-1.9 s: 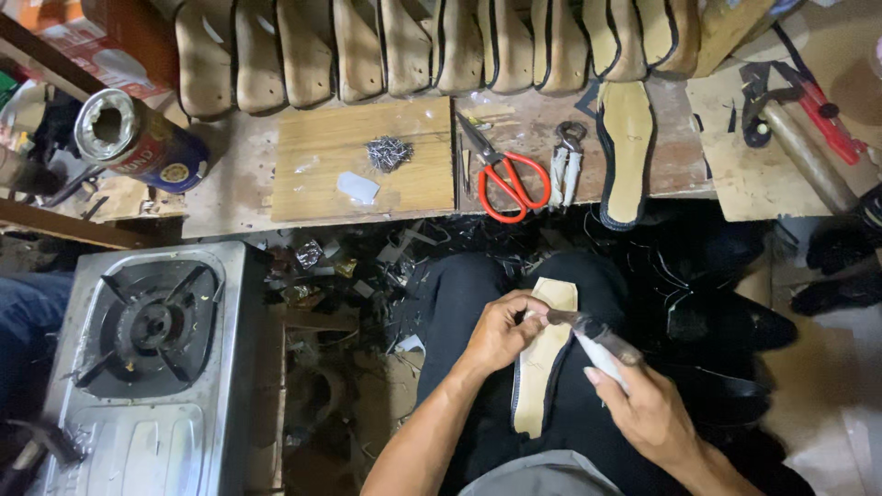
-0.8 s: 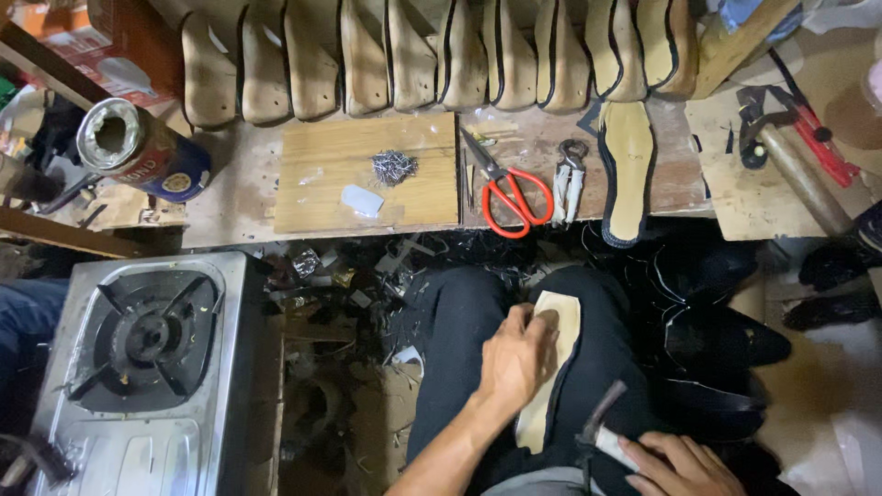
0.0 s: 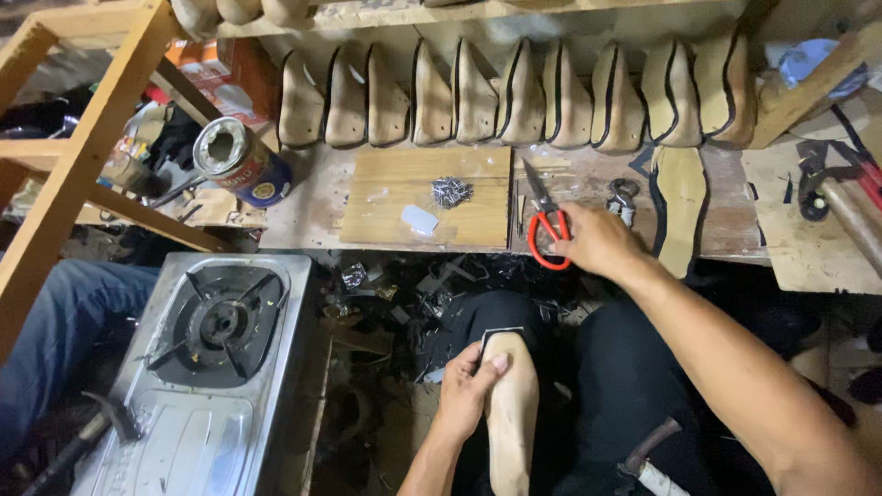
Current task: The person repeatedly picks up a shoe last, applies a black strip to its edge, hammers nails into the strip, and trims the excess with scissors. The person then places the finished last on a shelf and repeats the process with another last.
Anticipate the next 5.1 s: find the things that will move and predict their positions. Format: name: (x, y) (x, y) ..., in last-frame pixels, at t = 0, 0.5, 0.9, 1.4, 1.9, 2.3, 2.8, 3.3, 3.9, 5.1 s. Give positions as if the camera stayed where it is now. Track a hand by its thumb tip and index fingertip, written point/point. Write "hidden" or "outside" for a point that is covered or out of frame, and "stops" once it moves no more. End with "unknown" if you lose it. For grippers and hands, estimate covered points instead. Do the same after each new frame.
red-handled scissors: (546, 216) (572, 405) (576, 424) (582, 438) (579, 430) (575, 425) (572, 423) (608, 391) (638, 379) (592, 443)
wooden shoe last with black-edged insole: (510, 409) (497, 414) (517, 423) (516, 437) (520, 441) (516, 438) (518, 440) (544, 447) (478, 359) (414, 375)
left hand: (502, 359)/(508, 350) (459, 348)/(478, 333) (473, 357)/(496, 341) (473, 379)/(495, 366) (488, 384)/(508, 368) (488, 382)/(508, 365) (496, 387)/(512, 369) (537, 400)/(548, 371) (562, 405)/(547, 358) (491, 432)/(487, 394)
right hand: (555, 250)/(562, 208) (562, 434)/(579, 424) (572, 440)/(582, 415) (578, 456)/(590, 441) (574, 448)/(590, 439) (567, 444)/(580, 420) (566, 439)/(575, 416) (573, 410)/(579, 386) (590, 396)/(573, 391) (582, 457)/(600, 449)

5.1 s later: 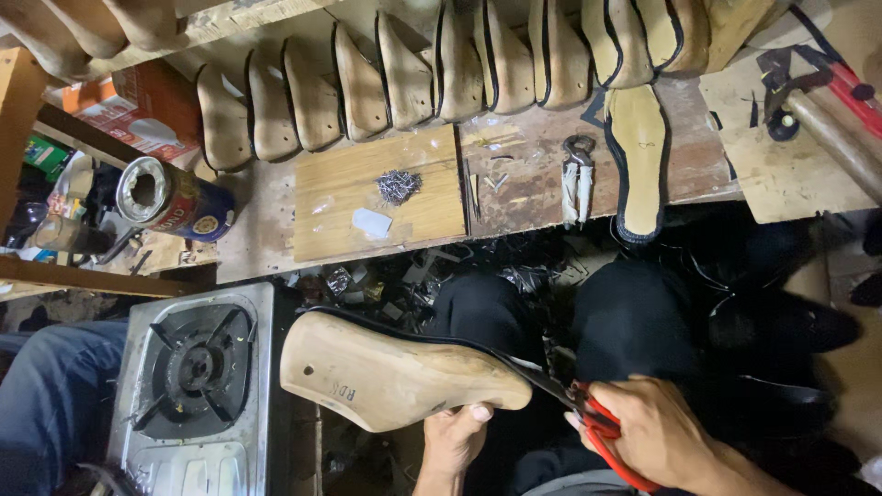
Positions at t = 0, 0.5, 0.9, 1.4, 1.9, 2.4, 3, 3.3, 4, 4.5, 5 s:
red-handled scissors: (584, 408) (588, 376) (725, 283) (595, 376) (580, 386) (594, 395) (554, 249) (518, 165) (531, 173) stops
wooden shoe last with black-edged insole: (400, 372) (425, 372) (607, 376) (482, 410) (511, 439) (516, 450) (530, 431) (531, 408) (545, 332) (202, 81) outside
left hand: (486, 413)/(478, 375) (512, 420)/(506, 381) (530, 424)/(512, 372) (472, 354)/(467, 338) (533, 401)/(531, 379) (543, 415)/(539, 391) (552, 402)/(549, 374) (536, 390)/(517, 335) (497, 389)/(502, 358) (294, 186)/(202, 146) outside
right hand: (577, 423)/(594, 411) (577, 400)/(596, 405) (699, 296)/(657, 289) (583, 399)/(602, 381) (585, 415)/(576, 365) (604, 422)/(598, 386) (549, 272)/(570, 233) (515, 179)/(537, 156) (578, 287)/(564, 261) (566, 289)/(567, 270) (554, 294)/(550, 279)

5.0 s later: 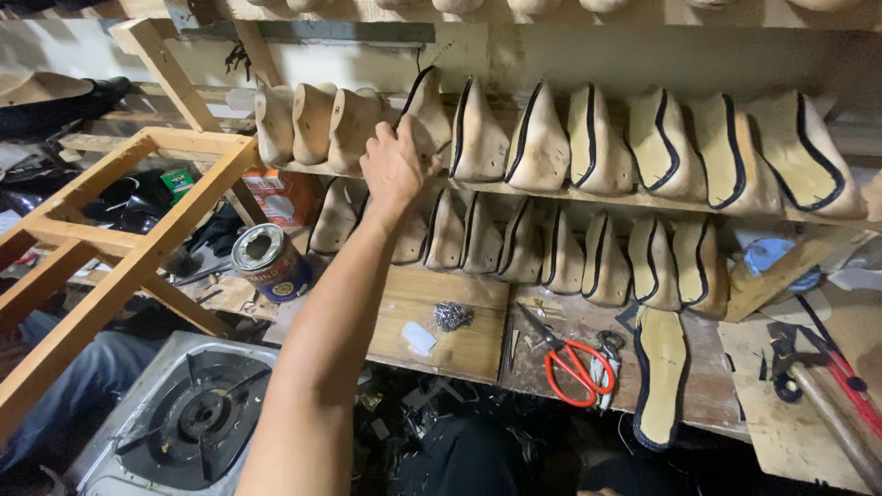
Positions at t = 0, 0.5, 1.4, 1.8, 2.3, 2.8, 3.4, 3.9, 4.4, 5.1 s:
wooden shoe last with black-edged insole: (425, 121) (418, 161) stops
wooden shoe last: (353, 130) (360, 129) outside outside (533, 495) outside outside outside outside outside
tan insole with black edge strip: (661, 375) (661, 375) (661, 375) (725, 353) outside outside outside outside outside outside
left hand: (438, 160)/(409, 113) (349, 137)/(348, 99) (477, 477)/(492, 486) outside/(477, 453) outside/(492, 446) outside/(488, 454) outside/(478, 455) outside/(472, 486) outside/(476, 486) (501, 488)/(495, 469)
right hand: (555, 481)/(555, 464) (559, 493)/(556, 479) (648, 453)/(644, 400) (755, 378)/(759, 363) outside/(537, 487) outside/(520, 495) outside/(517, 487) outside outside (593, 461)/(599, 445)

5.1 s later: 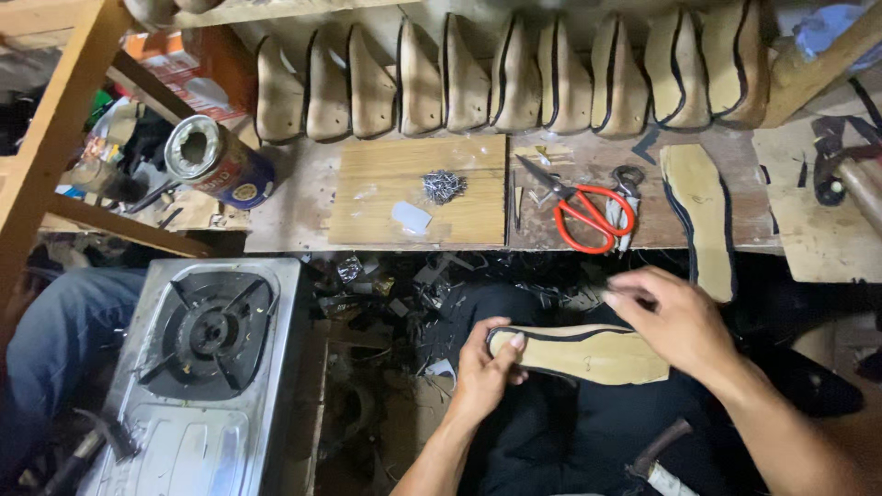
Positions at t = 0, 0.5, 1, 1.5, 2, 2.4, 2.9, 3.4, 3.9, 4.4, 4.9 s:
hammer with white-wrapped handle: (661, 475) (661, 475) (661, 475) (661, 475) (661, 475) (661, 475) (661, 475) (662, 436) (579, 387) (550, 368) (665, 489)
wooden shoe last: (576, 344) (568, 338) (575, 339) (585, 350) (583, 349) (586, 346) (582, 344) (589, 349) (585, 343) (589, 340) (600, 361)
tan insole with black edge strip: (582, 355) (572, 348) (581, 346) (591, 344) (589, 343) (590, 340) (586, 341) (592, 347) (589, 342) (594, 347) (603, 373)
left hand: (518, 339)/(510, 324) (524, 330)/(515, 318) (528, 330)/(518, 316) (527, 333)/(520, 314) (523, 325)/(519, 310) (524, 332)/(522, 331) (528, 327)/(515, 310) (530, 326)/(521, 311) (523, 333)/(517, 314) (519, 339)/(514, 309) (525, 365)/(517, 345)
right hand: (611, 299)/(616, 283) (452, 186)/(448, 178) (478, 188)/(482, 192) (519, 324)/(506, 313) (510, 325)/(501, 318) (502, 339)/(497, 337) (599, 392)/(601, 375) (650, 454)/(647, 417) (565, 400)/(555, 386) (547, 394)/(553, 388) (697, 480)/(708, 437)

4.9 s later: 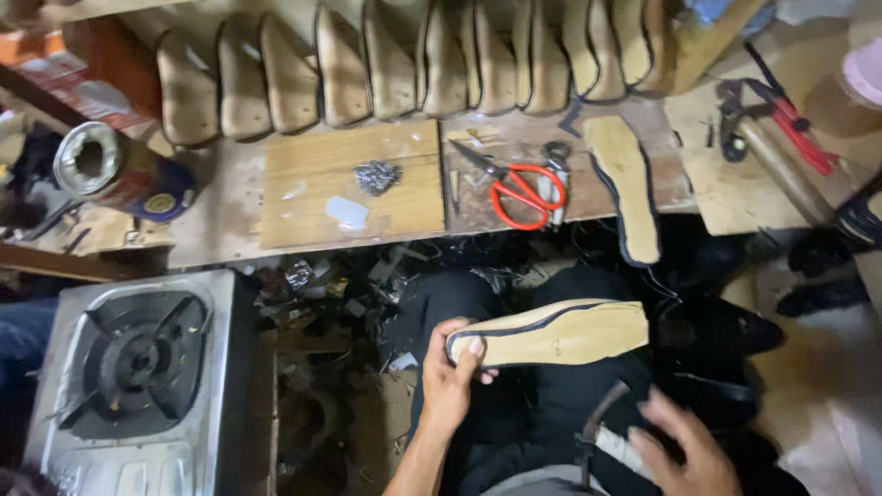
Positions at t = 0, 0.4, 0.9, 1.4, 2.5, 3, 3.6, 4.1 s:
hammer with white-wrapped handle: (616, 446) (616, 446) (616, 446) (616, 446) (616, 446) (616, 446) (600, 432) (577, 367)
wooden shoe last: (546, 328) (554, 367) (533, 391) (508, 371) (534, 370) stops
tan insole with black edge strip: (550, 339) (568, 377) (534, 393) (513, 369) (538, 369) stops
left hand: (476, 342)/(468, 325) (517, 416)/(516, 368) (531, 380)/(527, 349) (490, 321)/(493, 313) (535, 319)/(519, 289) (540, 336)/(538, 311) (537, 333)/(535, 329) (532, 335)/(534, 328)
right hand: (643, 425)/(650, 384) (589, 370)/(592, 333) (544, 391)/(540, 345) (459, 232)/(457, 218) (548, 295)/(548, 296) (552, 327)/(557, 324) (590, 445)/(585, 385) (583, 395)/(581, 390)

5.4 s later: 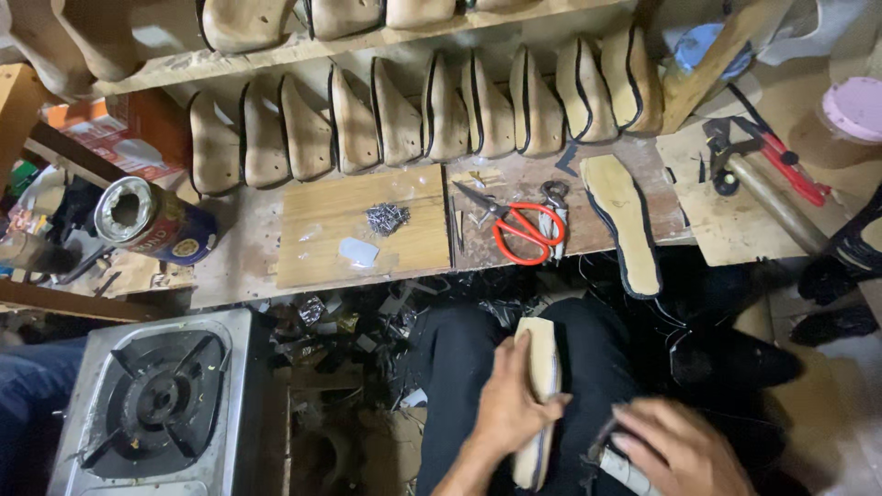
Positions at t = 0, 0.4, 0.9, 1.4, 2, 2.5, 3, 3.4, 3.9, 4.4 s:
red-handled scissors: (514, 222) (506, 216) (538, 243) (544, 417) (549, 412) (559, 365) (567, 351) (550, 404) (553, 425) (551, 426)
wooden shoe last: (533, 402) (494, 414) (470, 412) (489, 424) (497, 435) (497, 430) (413, 383) (379, 387) (380, 404) (396, 418)
tan insole with black edge strip: (537, 400) (473, 344) (430, 336) (456, 340) (471, 362) (486, 359) (426, 350) (380, 343) (388, 356) (404, 368)
left hand: (559, 404)/(518, 336) (486, 377)/(488, 366) (431, 364)/(444, 348) (445, 373)/(463, 349) (463, 396)/(479, 365) (486, 392)/(499, 365) (509, 410)/(507, 380) (469, 397)/(457, 367) (479, 428)/(469, 399) (497, 449)/(487, 416)
right hand: (632, 446)/(628, 415) (522, 245)/(516, 225) (545, 266)/(540, 248) (543, 431)/(547, 400) (546, 431)/(556, 414) (536, 401)/(536, 373) (530, 375)/(520, 365) (541, 432)/(556, 410) (554, 442)/(564, 425) (541, 449)/(550, 421)

